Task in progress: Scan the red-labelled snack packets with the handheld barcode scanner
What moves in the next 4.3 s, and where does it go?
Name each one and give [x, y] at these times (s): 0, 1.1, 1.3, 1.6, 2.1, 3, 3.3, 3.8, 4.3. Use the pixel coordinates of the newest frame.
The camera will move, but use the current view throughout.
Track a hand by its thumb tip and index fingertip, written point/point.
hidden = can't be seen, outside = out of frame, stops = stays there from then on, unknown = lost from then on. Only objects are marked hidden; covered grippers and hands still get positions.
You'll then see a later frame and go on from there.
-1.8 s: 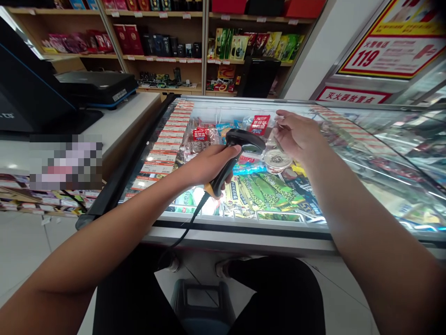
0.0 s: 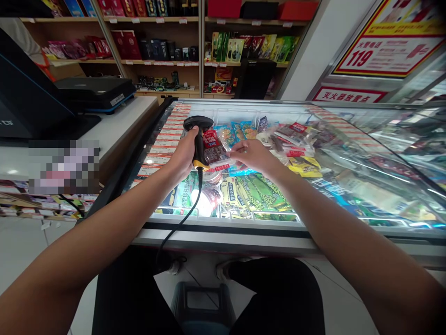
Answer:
black handheld barcode scanner: [199, 138] [217, 144] [217, 144] [216, 143] [206, 136] [210, 142] [217, 146] [216, 145] [205, 135]
red-labelled snack packet: [215, 149] [242, 126] [242, 126] [244, 123] [295, 131] [295, 131] [295, 131] [295, 131] hidden
red-labelled snack packet: hidden hidden hidden hidden [215, 150] [232, 139] [236, 137] [239, 131] [294, 129]
left hand: [199, 124]/[207, 132] [222, 127]/[224, 152] [220, 126]/[223, 150] [219, 127]/[222, 150] [210, 122]/[214, 142] [212, 129]/[215, 146] [220, 132]/[224, 152] [218, 131]/[223, 150] [208, 122]/[212, 138]
right hand: [225, 153]/[231, 154] [249, 130]/[255, 130] [251, 130]/[256, 130] [254, 128]/[258, 127] [314, 130]/[316, 131] unknown

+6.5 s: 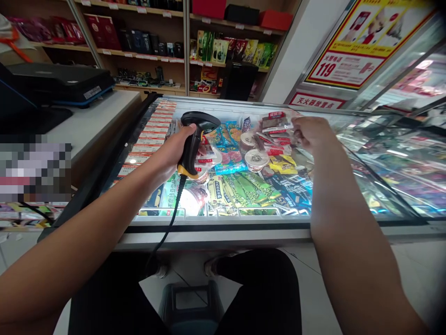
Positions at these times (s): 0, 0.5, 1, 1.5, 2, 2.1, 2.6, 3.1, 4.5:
black handheld barcode scanner: [194, 137] [190, 142] [198, 143] [204, 151] [202, 149] [201, 146] [195, 147] [198, 142] [200, 144]
red-labelled snack packet: [204, 151] [204, 151] [212, 145] [220, 139] [221, 141] [222, 141] [272, 126] stops
red-labelled snack packet: hidden hidden hidden hidden hidden hidden [203, 159] [215, 145] [226, 150]
left hand: [196, 122]/[202, 140] [192, 127]/[196, 141] [202, 132]/[203, 146] [207, 137]/[210, 151] [204, 134]/[208, 148] [204, 132]/[207, 146] [201, 134]/[203, 148] [200, 129]/[205, 142] [204, 132]/[204, 150]

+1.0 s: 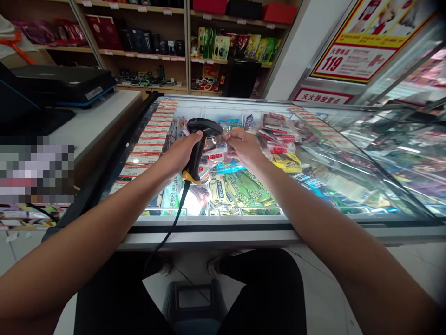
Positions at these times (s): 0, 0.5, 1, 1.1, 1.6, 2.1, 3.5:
black handheld barcode scanner: [199, 142] [205, 150] [203, 148] [201, 145] [196, 146] [199, 141] [201, 143]
red-labelled snack packet: [213, 143] [221, 138] [222, 139] [224, 140] [275, 123] stops
red-labelled snack packet: hidden hidden hidden hidden [204, 158] [217, 144] [227, 148]

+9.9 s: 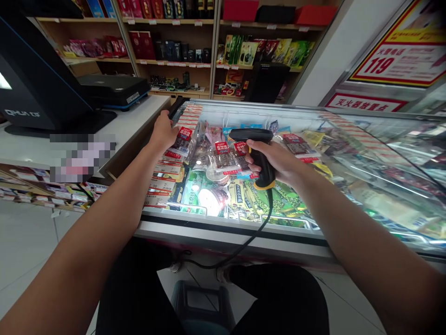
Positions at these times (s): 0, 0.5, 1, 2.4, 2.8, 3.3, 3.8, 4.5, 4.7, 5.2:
black handheld barcode scanner: [259, 152] [255, 158] [264, 149] [256, 156] [262, 153] [275, 147] [258, 152] [256, 149] stops
red-labelled snack packet: [224, 157] [224, 157] [225, 157] [181, 129] [178, 135] [173, 141] stops
red-labelled snack packet: [242, 154] [242, 154] [242, 154] [242, 154] [242, 154] [242, 154] [238, 155] [223, 155] [224, 155] [207, 132]
left hand: [179, 127]/[169, 112] [193, 149]/[185, 138] [225, 163]/[218, 137] [173, 105]/[166, 98] [199, 140]/[184, 131] [211, 156]/[213, 139] [231, 152]/[226, 142] [221, 143]/[221, 141] [223, 147]/[223, 139] [203, 130]/[199, 119]
right hand: [243, 143]/[245, 148] [241, 147]/[235, 152] [251, 138]/[244, 141] [241, 147]/[243, 154] [247, 141]/[246, 147] [259, 141]/[264, 146] [243, 144]/[241, 145] [245, 135]/[241, 144] [246, 135]/[241, 143] [249, 134]/[243, 151]

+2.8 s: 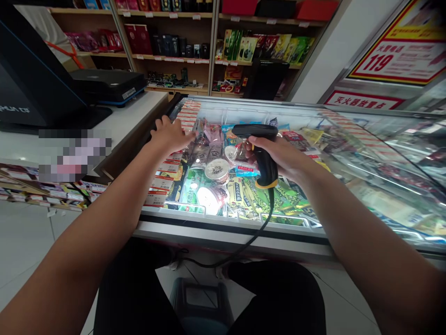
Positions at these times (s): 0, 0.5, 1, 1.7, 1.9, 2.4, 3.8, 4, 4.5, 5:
black handheld barcode scanner: [262, 150] [275, 144] [257, 150] [256, 146] [256, 144] [254, 147] [248, 157] [248, 157] [248, 157] [252, 154]
red-labelled snack packet: [245, 153] [245, 153] [237, 152] [222, 152] [223, 152] [205, 128] [187, 117] [168, 125] [166, 133] [166, 133]
left hand: [197, 137]/[182, 128] [210, 153]/[211, 136] [230, 150]/[225, 139] [219, 140]/[219, 138] [222, 144]/[221, 136] [201, 127]/[197, 115] [183, 112]/[179, 92] [165, 119]/[164, 101] [221, 157]/[213, 141] [228, 156]/[224, 143]
right hand: [246, 138]/[245, 144] [258, 138]/[263, 143] [242, 140]/[240, 142] [245, 132]/[241, 141] [246, 131]/[240, 140] [248, 131]/[242, 148] [235, 154]/[239, 158] [234, 155]/[239, 158] [234, 154]/[239, 156] [236, 150]/[235, 148]

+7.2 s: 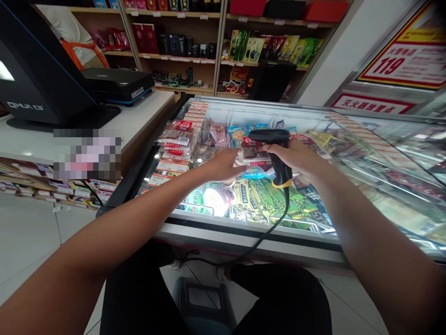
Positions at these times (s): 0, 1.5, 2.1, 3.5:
black handheld barcode scanner: [276, 152] [270, 155] [279, 153] [269, 159]
red-labelled snack packet: [254, 154] [217, 125] [215, 140] [223, 125]
left hand: [250, 166]/[244, 153] [216, 140]/[214, 122] [232, 167]/[229, 152] [212, 140]/[217, 129]
right hand: [259, 149]/[264, 151] [258, 146]/[259, 152] [269, 148]/[271, 152] [255, 153]/[254, 159]

